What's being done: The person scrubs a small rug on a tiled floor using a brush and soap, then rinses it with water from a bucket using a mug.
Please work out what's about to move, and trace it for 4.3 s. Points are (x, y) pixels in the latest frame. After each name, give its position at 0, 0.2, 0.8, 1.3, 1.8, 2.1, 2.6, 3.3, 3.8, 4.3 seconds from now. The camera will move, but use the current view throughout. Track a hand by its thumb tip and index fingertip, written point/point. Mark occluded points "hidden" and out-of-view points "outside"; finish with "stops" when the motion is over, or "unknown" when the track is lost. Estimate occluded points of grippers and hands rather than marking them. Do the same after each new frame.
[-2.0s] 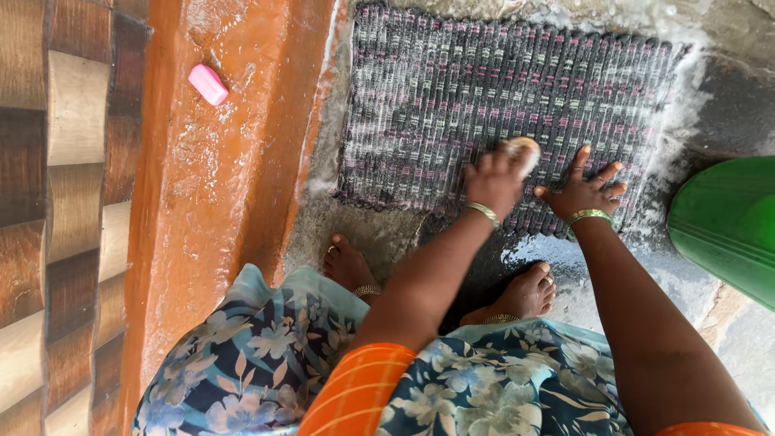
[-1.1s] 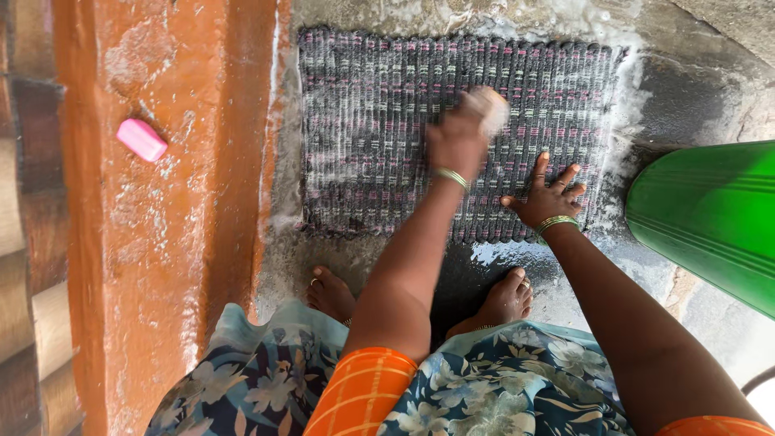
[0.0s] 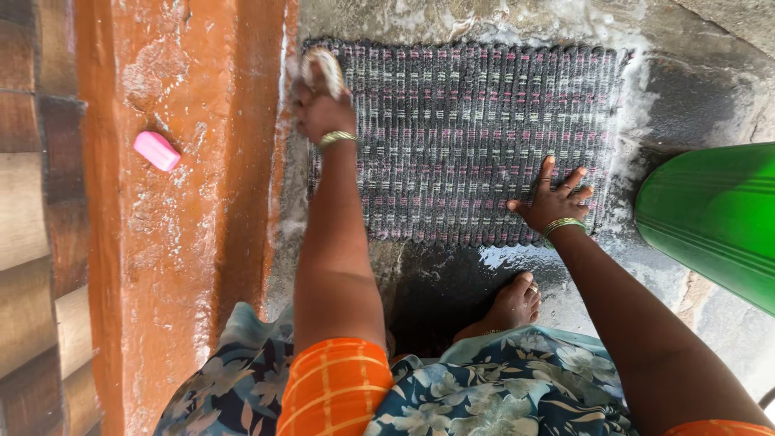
oval scrub brush with white bristles: (323, 74) (435, 106) (335, 114) (373, 153) (462, 206) (321, 198) (416, 185) (428, 165) (451, 158) (341, 121)
left hand: (345, 93)/(310, 65) (443, 130)/(411, 115) (358, 128)/(324, 100) (387, 179)/(355, 166) (464, 236)/(467, 195) (347, 207)/(307, 189) (428, 213)/(405, 174) (440, 195)/(405, 165) (464, 186)/(439, 145) (368, 136)/(324, 103)
right hand: (509, 202)/(553, 156) (507, 201)/(551, 155) (506, 196)/(549, 150) (504, 194)/(546, 148) (503, 194)/(546, 147) (502, 189)/(544, 142) (500, 191)/(543, 143) (502, 193)/(544, 148) stops

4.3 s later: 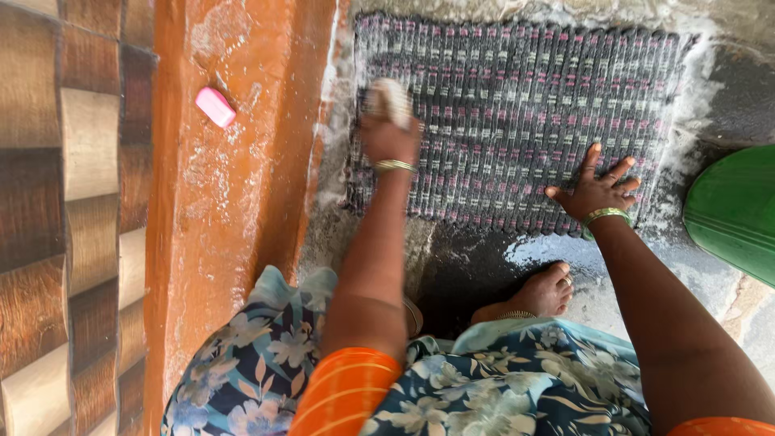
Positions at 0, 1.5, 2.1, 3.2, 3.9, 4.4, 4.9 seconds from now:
oval scrub brush with white bristles: (389, 104) (443, 59) (362, 75) (466, 129) (501, 108) (447, 144) (470, 158)
left hand: (414, 121)/(373, 86) (456, 74)/(430, 45) (384, 91)/(343, 60) (483, 157)/(456, 118) (509, 147)/(479, 114) (457, 171)/(448, 127) (388, 191)/(388, 142)
right hand: (546, 189)/(596, 145) (545, 188)/(595, 143) (544, 186)/(595, 143) (543, 187)/(593, 143) (540, 192)/(591, 150) (548, 185)/(598, 145) (458, 178)/(485, 158)

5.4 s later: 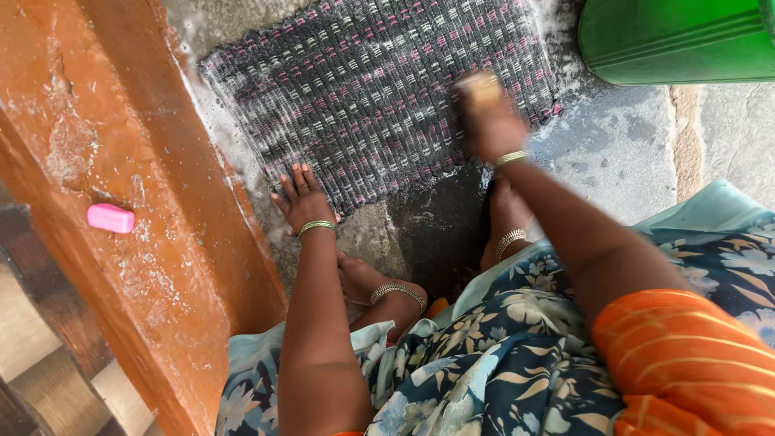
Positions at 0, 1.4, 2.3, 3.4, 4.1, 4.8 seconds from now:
oval scrub brush with white bristles: (481, 94) (379, 110) outside (346, 14) outside outside
right hand: (480, 133)/(478, 109) (399, 150)/(387, 135) (496, 1)/outside (366, 73)/(371, 59) outside (527, 33)/outside

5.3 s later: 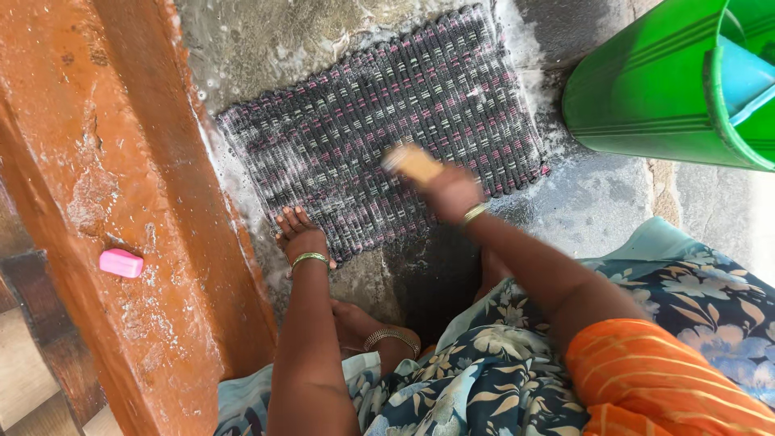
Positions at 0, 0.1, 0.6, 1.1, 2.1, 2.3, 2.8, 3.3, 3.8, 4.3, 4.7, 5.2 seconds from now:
oval scrub brush with white bristles: (414, 163) (493, 122) (367, 245) (479, 174) (370, 240) (462, 133) (337, 224) (460, 87) (419, 77) (309, 167) (478, 124) (353, 241)
right hand: (422, 189)/(440, 183) (492, 152)/(489, 123) (393, 263)/(364, 256) (474, 201)/(491, 192) (399, 257)/(390, 252) (461, 155)/(487, 151) (369, 240)/(342, 230) (448, 115)/(472, 109) (433, 110)/(442, 96) (330, 190)/(335, 170) (479, 152)/(493, 117) (378, 261)/(357, 232)

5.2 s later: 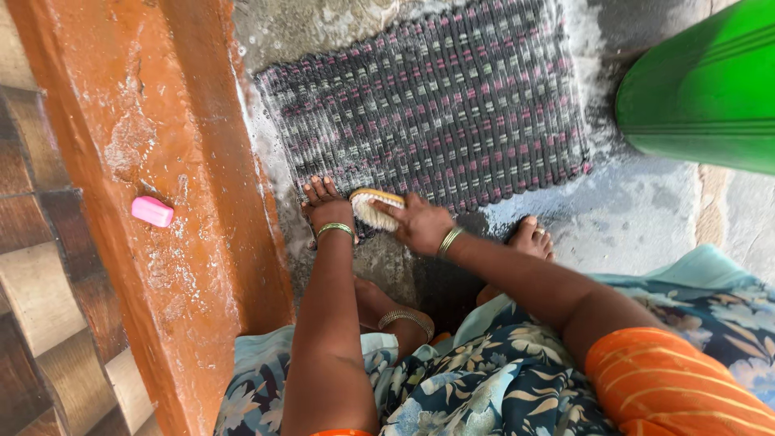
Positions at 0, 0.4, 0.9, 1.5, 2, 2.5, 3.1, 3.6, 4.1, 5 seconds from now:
oval scrub brush with white bristles: (378, 208) (579, 82) (395, 129) (355, 130) (568, 20) (410, 81) (399, 197) (565, 146) (489, 156) (399, 188)
left hand: (354, 241)/(323, 179) (340, 218)/(324, 173) (352, 237)/(323, 177) (354, 235)/(324, 174) (354, 238)/(325, 174) (357, 237)/(325, 174) (355, 238)/(325, 173) (356, 240)/(324, 178) (335, 232)/(321, 203) (441, 203)/(370, 188)
right hand: (400, 231)/(383, 200) (564, 98)/(582, 102) (410, 153)/(419, 134) (367, 158)/(365, 120) (540, 37)/(554, 27) (419, 114)/(438, 100) (413, 225)/(403, 194) (547, 164)/(583, 141) (494, 182)/(508, 172) (461, 172)/(463, 137)

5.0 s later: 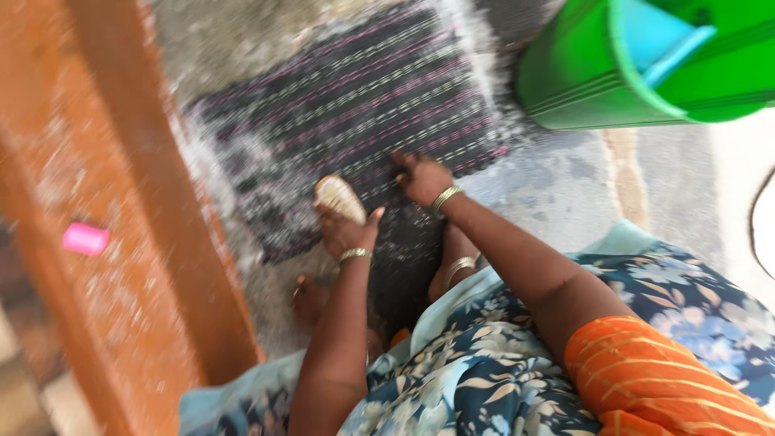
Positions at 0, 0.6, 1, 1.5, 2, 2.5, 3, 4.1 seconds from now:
oval scrub brush with white bristles: (340, 201) (431, 160) (310, 205) (407, 182) (402, 186) (411, 174) (420, 162) (303, 198)
left hand: (382, 211)/(313, 203) (445, 182)/(417, 142) (388, 197)/(341, 177) (420, 206)/(388, 175) (417, 205)/(384, 170) (420, 193)/(388, 160) (433, 182)/(419, 141) (327, 202)/(284, 191)
right hand: (398, 180)/(394, 148) (463, 162)/(478, 111) (471, 162)/(483, 112) (477, 158)/(496, 110) (483, 158)/(493, 113) (494, 154)/(502, 108) (478, 155)/(489, 110) (454, 165)/(466, 117)

